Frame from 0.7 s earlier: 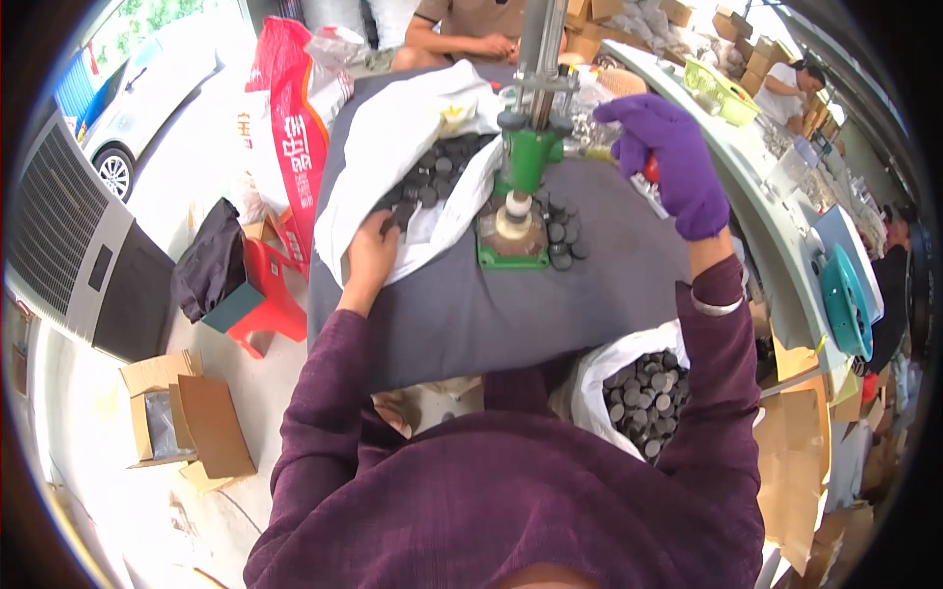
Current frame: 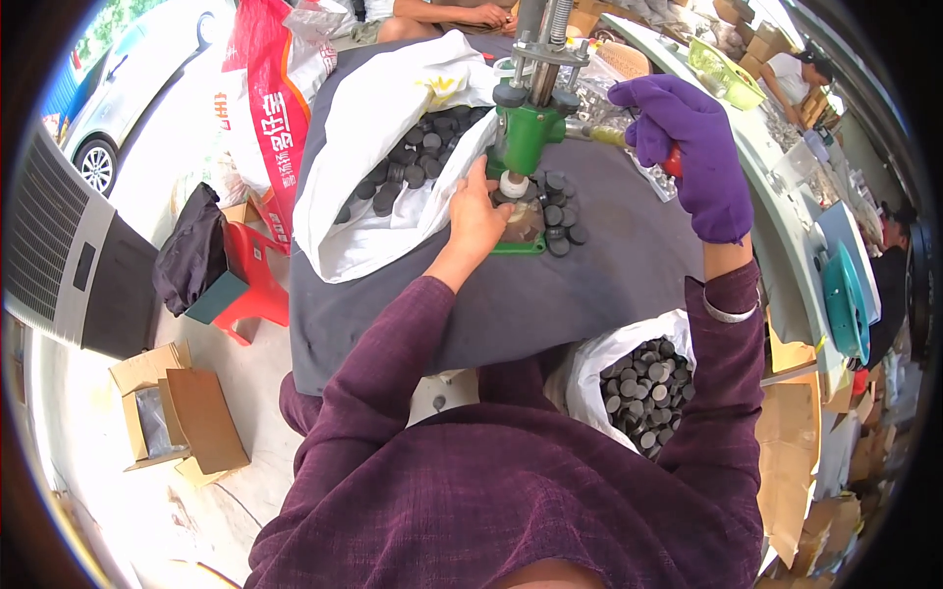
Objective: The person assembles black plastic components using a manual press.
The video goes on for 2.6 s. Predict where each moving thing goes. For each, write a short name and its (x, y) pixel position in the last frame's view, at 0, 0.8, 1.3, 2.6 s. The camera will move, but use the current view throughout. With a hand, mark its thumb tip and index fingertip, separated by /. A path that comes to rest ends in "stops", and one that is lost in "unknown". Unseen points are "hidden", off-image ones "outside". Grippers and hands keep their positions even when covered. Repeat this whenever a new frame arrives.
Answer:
press lever with red knob: (625, 141) (605, 179) (623, 137) (626, 136)
left hand: (510, 211)/(484, 159) (402, 193)/(409, 174) (342, 212)/(343, 200) (401, 210)/(396, 185)
right hand: (651, 90)/(623, 96) (589, 245)/(584, 233) (639, 90)/(617, 108) (651, 91)/(624, 100)

